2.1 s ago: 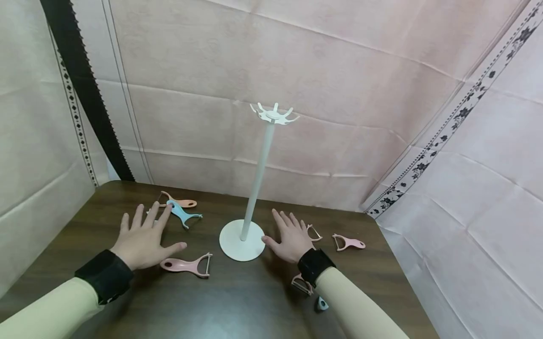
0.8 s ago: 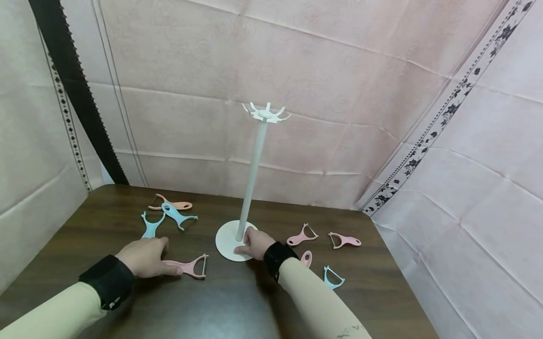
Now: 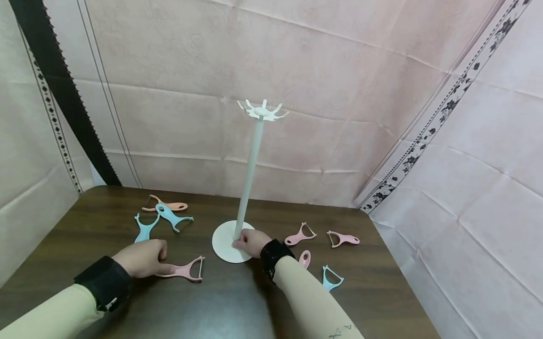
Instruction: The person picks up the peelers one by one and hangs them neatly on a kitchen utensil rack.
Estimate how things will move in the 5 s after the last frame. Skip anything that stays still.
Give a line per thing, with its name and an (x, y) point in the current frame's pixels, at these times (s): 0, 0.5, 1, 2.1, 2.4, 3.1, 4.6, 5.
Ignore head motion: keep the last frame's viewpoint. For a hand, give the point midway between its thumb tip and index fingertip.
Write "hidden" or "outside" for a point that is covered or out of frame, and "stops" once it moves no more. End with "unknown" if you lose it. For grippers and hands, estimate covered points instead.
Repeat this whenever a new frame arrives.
pink peeler: (183, 270) (182, 270) (179, 268) (180, 232) (193, 208) (226, 153) (242, 124) (243, 125)
left hand: (168, 266) (166, 271) (162, 274) (177, 222) (187, 194) (223, 135) (244, 108) (224, 131)

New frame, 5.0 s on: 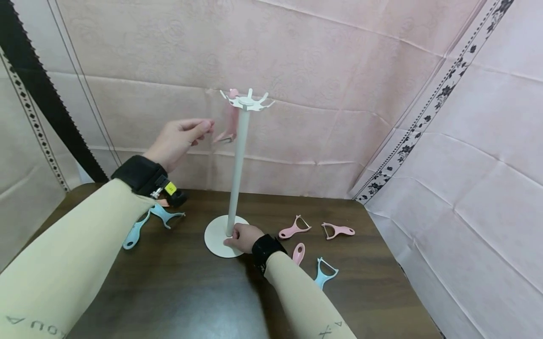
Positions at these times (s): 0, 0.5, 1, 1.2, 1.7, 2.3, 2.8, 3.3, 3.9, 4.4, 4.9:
light blue peeler: (164, 215) (164, 215) (164, 215) (164, 215) (169, 218) (169, 217) (182, 214) (184, 215) (186, 214) (174, 206) (185, 169)
left hand: (209, 124) (176, 196) (169, 218) (170, 220) (170, 220) (168, 222) (174, 220) (178, 222) (176, 222) (165, 209) (182, 174)

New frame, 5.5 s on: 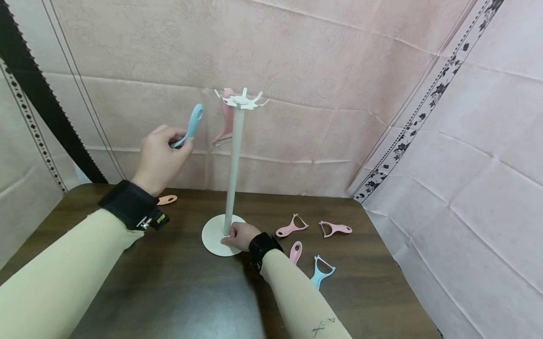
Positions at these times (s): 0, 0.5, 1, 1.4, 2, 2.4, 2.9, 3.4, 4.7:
light blue peeler: (191, 128) (203, 114) (207, 114) (212, 114) (211, 115) (221, 123) stops
light blue peeler: (125, 224) (125, 224) (125, 224) (125, 224) (125, 224) (125, 224) (125, 224) (121, 233) (136, 229)
left hand: (188, 138) (201, 123) (206, 125) (205, 128) (204, 129) (181, 143) (141, 208) (133, 225) (127, 232)

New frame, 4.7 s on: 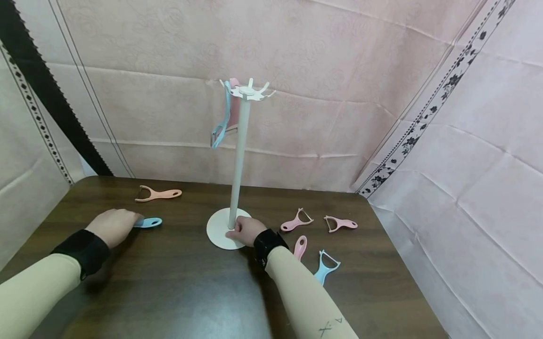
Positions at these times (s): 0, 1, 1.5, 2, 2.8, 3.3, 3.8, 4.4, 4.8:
light blue peeler: (141, 223) (141, 229) (138, 235) (141, 237) (148, 235) (165, 207) (175, 173) (196, 145) (212, 119)
left hand: (133, 225) (133, 228) (133, 237) (135, 240) (146, 235) (164, 207) (173, 172) (194, 142) (209, 116)

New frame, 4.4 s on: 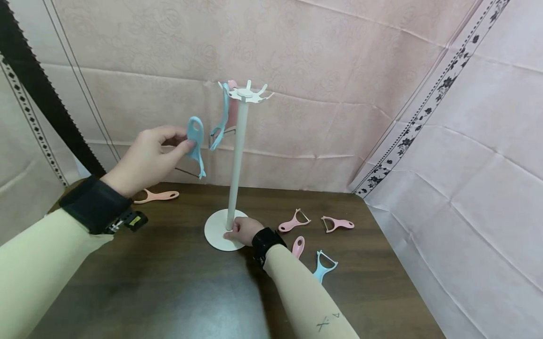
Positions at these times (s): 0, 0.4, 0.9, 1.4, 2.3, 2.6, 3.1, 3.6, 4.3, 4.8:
light blue peeler: (194, 146) (210, 121) (224, 112) (225, 122) stops
orange peeler: (156, 196) (156, 196) (156, 196) (156, 196) (156, 196) (156, 196) (156, 196) (156, 196) (170, 204) (173, 210)
left hand: (192, 143) (207, 118) (220, 110) (222, 120) (185, 126) (174, 153) (162, 188) (158, 201) (153, 211) (158, 213)

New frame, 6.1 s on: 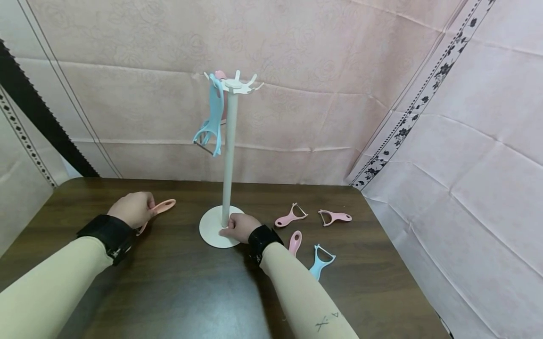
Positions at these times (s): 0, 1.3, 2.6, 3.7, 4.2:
orange peeler: (154, 211) (177, 154) (230, 121) (235, 124) (231, 127)
left hand: (154, 211) (177, 156) (224, 124) (228, 132) (223, 138)

